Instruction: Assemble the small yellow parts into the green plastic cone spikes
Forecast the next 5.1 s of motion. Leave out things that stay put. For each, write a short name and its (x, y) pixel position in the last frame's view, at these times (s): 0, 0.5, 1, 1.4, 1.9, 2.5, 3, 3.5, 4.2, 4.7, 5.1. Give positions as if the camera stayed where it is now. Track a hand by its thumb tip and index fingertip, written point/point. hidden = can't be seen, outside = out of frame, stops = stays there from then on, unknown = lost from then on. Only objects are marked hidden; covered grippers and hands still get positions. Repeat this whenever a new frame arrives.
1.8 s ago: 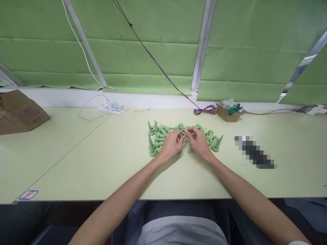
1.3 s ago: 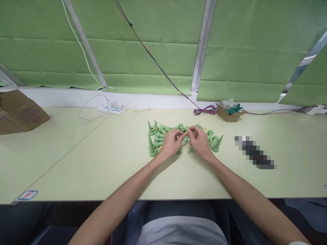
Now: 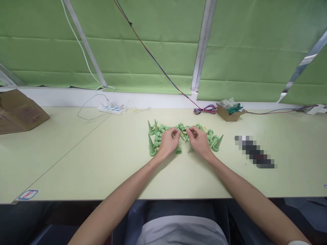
green plastic cone spike: (177, 150) (179, 150) (179, 148) (182, 140) (181, 138) (180, 136) (179, 136) (179, 137) (180, 136) stops
left hand: (180, 131)/(181, 136) (179, 141)/(179, 140) (179, 141)/(181, 138) (181, 133)/(178, 127) (181, 131)/(179, 131) (181, 131)/(179, 133) (180, 130)/(177, 134) (179, 130)/(175, 133) (184, 131)/(179, 134) (185, 133)/(181, 134) (187, 135)/(183, 135)
right hand: (187, 130)/(187, 134) (186, 130)/(186, 135) (186, 130)/(186, 135) (187, 130)/(187, 136) (186, 131)/(187, 137) (184, 133)/(187, 140) stops

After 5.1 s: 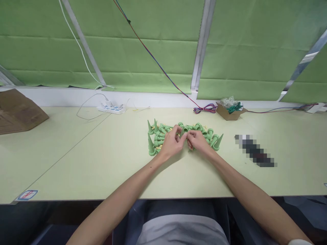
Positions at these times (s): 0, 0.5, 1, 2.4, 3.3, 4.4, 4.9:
green plastic cone spike: (181, 134) (183, 132) (186, 133) (186, 130) (184, 129) (185, 132) (187, 138)
left hand: (187, 134)/(183, 135) (181, 127)/(180, 133) (184, 127)/(183, 141) (185, 132)/(183, 131) (189, 134)/(185, 139) (185, 130)/(184, 138) (188, 131)/(184, 138)
right hand: (184, 134)/(188, 140) (188, 126)/(191, 134) (189, 126)/(191, 133) (190, 125)/(191, 133) (188, 127)/(191, 134) (189, 126)/(190, 133) (188, 127)/(189, 133)

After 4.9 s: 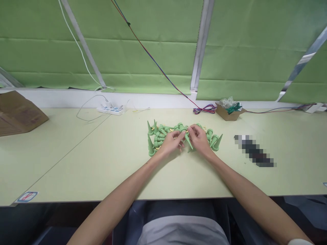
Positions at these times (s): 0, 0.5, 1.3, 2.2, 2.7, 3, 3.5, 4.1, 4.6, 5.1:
green plastic cone spike: (187, 138) (183, 131) (183, 131) (183, 133) (183, 131) stops

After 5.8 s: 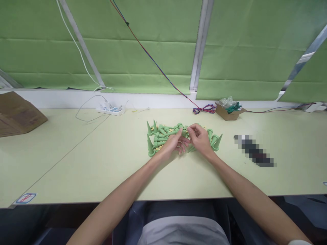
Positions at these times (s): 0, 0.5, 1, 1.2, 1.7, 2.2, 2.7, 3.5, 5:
left hand: (183, 128)/(189, 143) (192, 138)/(187, 145) (191, 138)/(184, 143) (189, 138)/(183, 143) (189, 138)/(183, 142) (190, 137)/(184, 140) (179, 125)/(184, 135) (180, 129)/(182, 135) (185, 133)/(187, 133)

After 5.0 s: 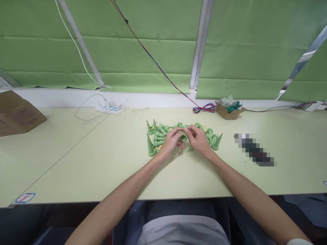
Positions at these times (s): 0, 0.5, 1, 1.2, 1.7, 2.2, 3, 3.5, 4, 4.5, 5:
green plastic cone spike: (182, 137) (182, 137) (183, 136) (183, 134) (183, 132) stops
left hand: (185, 133)/(187, 132) (186, 132)/(186, 132) (187, 132)/(188, 131) (188, 133)/(188, 131) (189, 137)/(187, 129) (189, 137)/(184, 125) (188, 134)/(183, 129) stops

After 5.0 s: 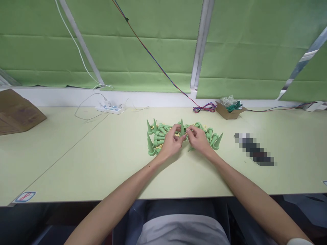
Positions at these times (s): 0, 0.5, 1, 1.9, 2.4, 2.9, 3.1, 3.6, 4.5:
left hand: (188, 134)/(184, 131) (186, 136)/(185, 135) (184, 134)/(180, 129) (191, 135)/(184, 140) (188, 135)/(184, 138) (182, 125)/(185, 136) (183, 127)/(186, 136) (189, 133)/(186, 138) (185, 130)/(185, 139)

